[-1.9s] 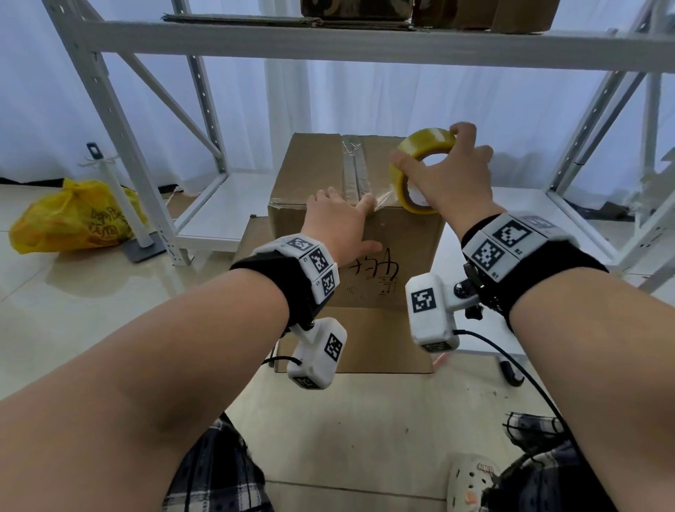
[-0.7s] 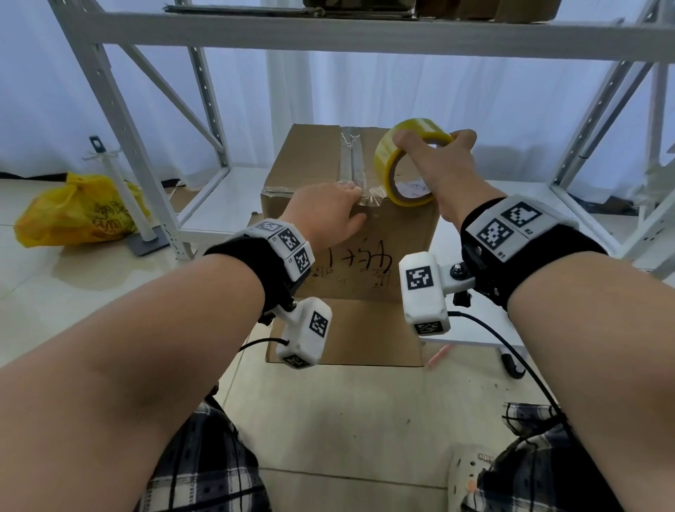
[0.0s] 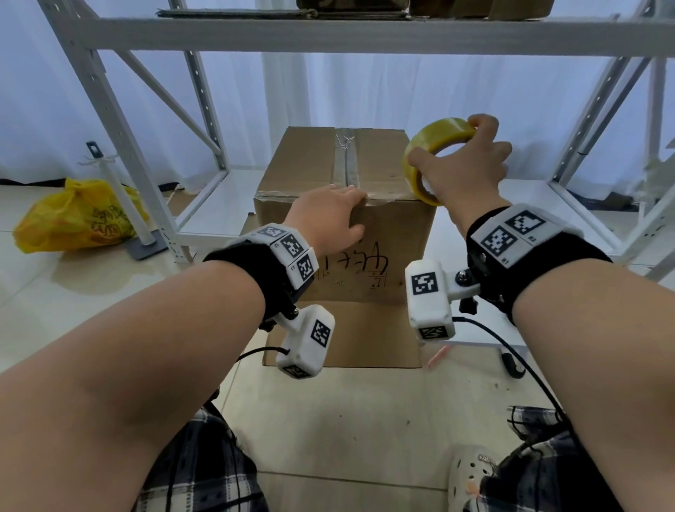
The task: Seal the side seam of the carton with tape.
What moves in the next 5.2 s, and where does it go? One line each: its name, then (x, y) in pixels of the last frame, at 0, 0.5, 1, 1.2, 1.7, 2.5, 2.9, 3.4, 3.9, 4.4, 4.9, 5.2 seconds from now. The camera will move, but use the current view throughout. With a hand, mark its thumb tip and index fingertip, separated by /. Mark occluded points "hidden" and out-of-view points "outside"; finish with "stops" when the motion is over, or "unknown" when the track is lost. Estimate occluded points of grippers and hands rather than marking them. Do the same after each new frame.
yellowish roll of clear tape: (443, 162) (444, 164) (427, 164) (438, 164) (445, 158) (475, 171) (479, 162) (492, 183) (493, 194) (498, 195) (488, 193) (481, 194)
left hand: (364, 222)/(366, 187) (397, 226)/(394, 177) (338, 216)/(325, 190) (353, 214)/(340, 187) (391, 222)/(395, 180) (387, 220)/(394, 180) (382, 217)/(393, 181) (396, 219)/(404, 183) (430, 224)/(428, 185) (442, 226)/(440, 190) (351, 215)/(349, 186) (417, 219)/(423, 182)
right hand: (413, 151)/(469, 123) (414, 161)/(467, 125) (392, 170)/(445, 125) (415, 151)/(456, 122) (414, 142)/(470, 136) (442, 174)/(505, 141) (444, 161)/(509, 128) (459, 182)/(521, 161) (464, 183)/(520, 172) (466, 187)/(522, 174) (455, 186)/(512, 173) (449, 188)/(507, 174)

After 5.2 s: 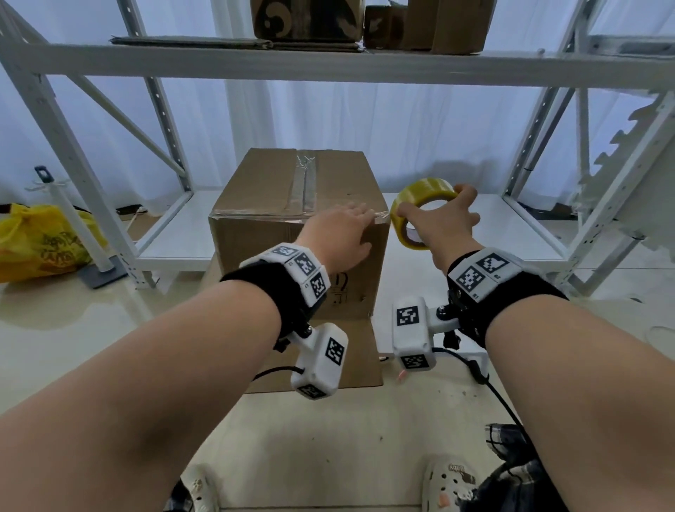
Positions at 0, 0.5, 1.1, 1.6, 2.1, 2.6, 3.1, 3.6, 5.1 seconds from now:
yellowish roll of clear tape: (425, 213) (430, 238) (414, 256) (399, 243) stops
left hand: (370, 238)/(375, 202) (375, 238)/(380, 199) (376, 235)/(382, 200) (341, 237)/(333, 222) (230, 231)/(234, 206) (241, 226)/(247, 210) (234, 222)/(245, 219) (247, 216)/(253, 212) (255, 228)/(261, 206)
right hand: (399, 208)/(451, 194) (409, 230)/(451, 215) (413, 226)/(420, 221) (350, 223)/(339, 191) (322, 233)/(325, 214) (257, 238)/(249, 209) (258, 221)/(259, 221) (258, 225)/(260, 227) (275, 225)/(272, 203)

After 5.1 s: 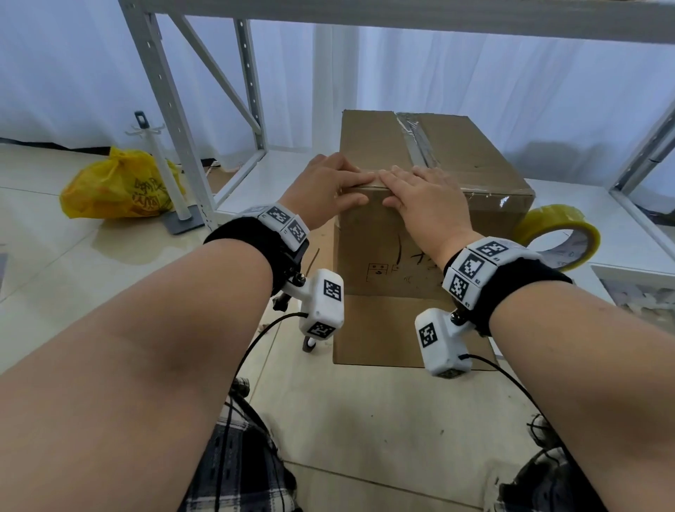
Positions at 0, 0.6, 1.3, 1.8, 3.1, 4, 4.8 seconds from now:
left hand: (365, 195)/(371, 172) (372, 190)/(371, 178) (364, 184)/(367, 174) (371, 176)/(368, 173) (440, 185)/(443, 170) (451, 217)/(441, 172) (476, 207)/(472, 179)
right hand: (386, 195)/(382, 169) (369, 177)/(380, 190) (393, 179)/(397, 182) (383, 199)/(404, 184) (476, 157)/(467, 167) (497, 168)/(511, 204) (506, 169)/(510, 200)

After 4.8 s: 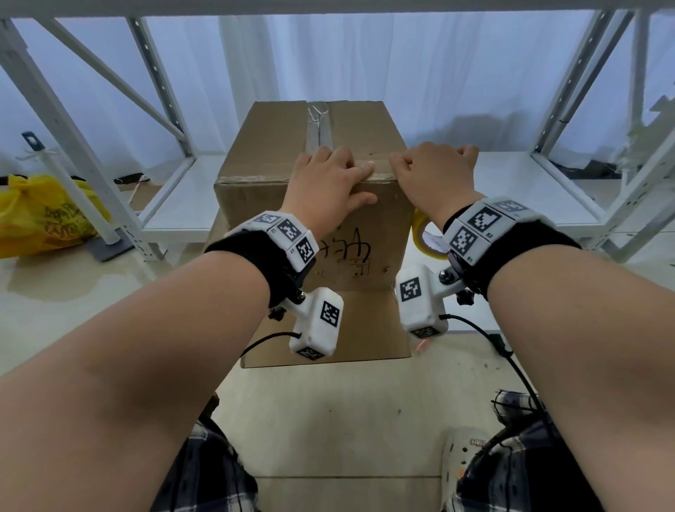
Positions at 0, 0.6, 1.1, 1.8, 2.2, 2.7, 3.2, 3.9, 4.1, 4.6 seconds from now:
brown cardboard carton: (314, 208) (314, 208) (314, 208) (314, 208) (314, 208) (314, 208) (314, 208) (329, 183) (330, 183) (336, 177)
yellowish roll of clear tape: (439, 230) (439, 230) (455, 219) (454, 236) (446, 244) (436, 250) (437, 248) (418, 238) (417, 239) (403, 253)
left hand: (374, 191)/(370, 163) (393, 180)/(397, 160) (409, 176)/(415, 154) (406, 179)/(413, 159) (405, 180)/(412, 160) (404, 179)/(410, 161) (402, 178)/(408, 158) (381, 178)/(391, 164) (387, 167)/(388, 159) (386, 157)/(390, 159)
right hand: (398, 148)/(409, 179) (448, 151)/(450, 173) (445, 215)/(437, 182) (459, 212)/(423, 199) (442, 220)/(415, 202) (438, 222)/(416, 201) (436, 232)/(412, 208) (393, 232)/(397, 215) (387, 228)/(398, 216) (368, 253)/(386, 247)

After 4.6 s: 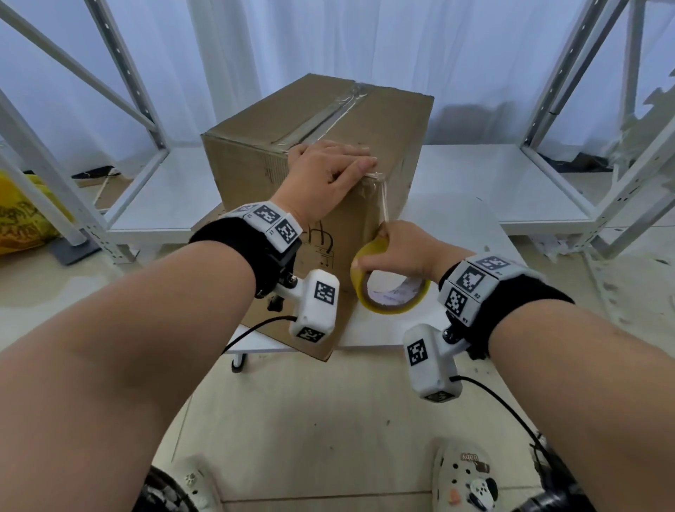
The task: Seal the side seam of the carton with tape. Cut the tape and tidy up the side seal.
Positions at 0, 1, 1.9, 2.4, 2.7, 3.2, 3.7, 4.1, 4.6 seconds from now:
yellowish roll of clear tape: (390, 277) (415, 281) (388, 274) (387, 280) (404, 292) (400, 284) (394, 289) stops
black-handled scissors: hidden (514, 299) (512, 295) (483, 299) (490, 255) (504, 262) (470, 254) (473, 254) (472, 245)
left hand: (370, 157)/(376, 159) (426, 242)/(409, 254) (427, 280)/(408, 298) (410, 262)/(379, 260) (401, 246)/(357, 237) (402, 258)/(378, 240) (391, 248)/(382, 244) stops
right hand: (352, 264)/(372, 257) (511, 294)/(502, 301) (490, 300)/(501, 318) (477, 309)/(500, 323) (490, 295)/(485, 290) (476, 276)/(507, 271) (460, 269)/(476, 257) (463, 270)/(477, 255) (461, 264)/(485, 250)

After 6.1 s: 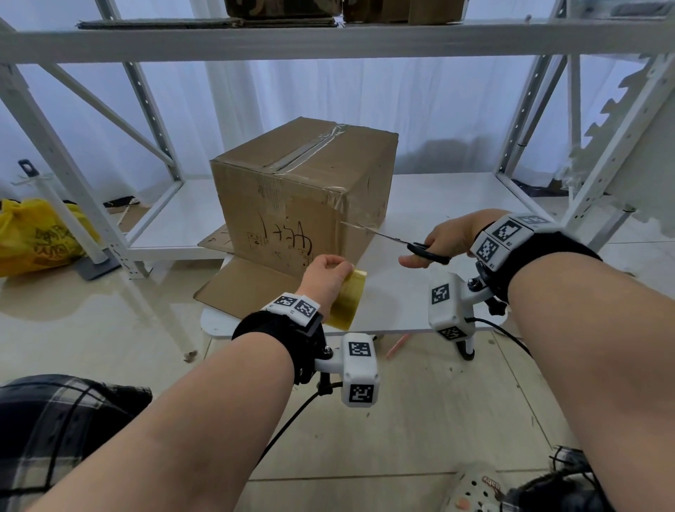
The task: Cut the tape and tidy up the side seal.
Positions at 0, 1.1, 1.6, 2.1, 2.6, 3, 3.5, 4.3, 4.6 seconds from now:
yellowish roll of clear tape: (346, 299) (414, 271) (425, 250) (417, 255) stops
black-handled scissors: (406, 244) (480, 279) (469, 289) (455, 289) hidden hidden hidden hidden hidden
left hand: (351, 264)/(346, 261) (420, 257)/(421, 246) (421, 260)/(436, 249) (415, 264)/(420, 249) (344, 223)/(343, 217) (336, 214)/(337, 170) (366, 213)/(349, 183) (347, 207)/(341, 173) (347, 206)/(358, 175)
right hand: (398, 261)/(428, 268) (467, 290)/(499, 295) (470, 303)/(487, 303) (459, 285)/(461, 285) (386, 226)/(396, 229) (370, 189)/(373, 217) (404, 191)/(415, 181) (397, 217)/(395, 197) (400, 216)/(397, 222)

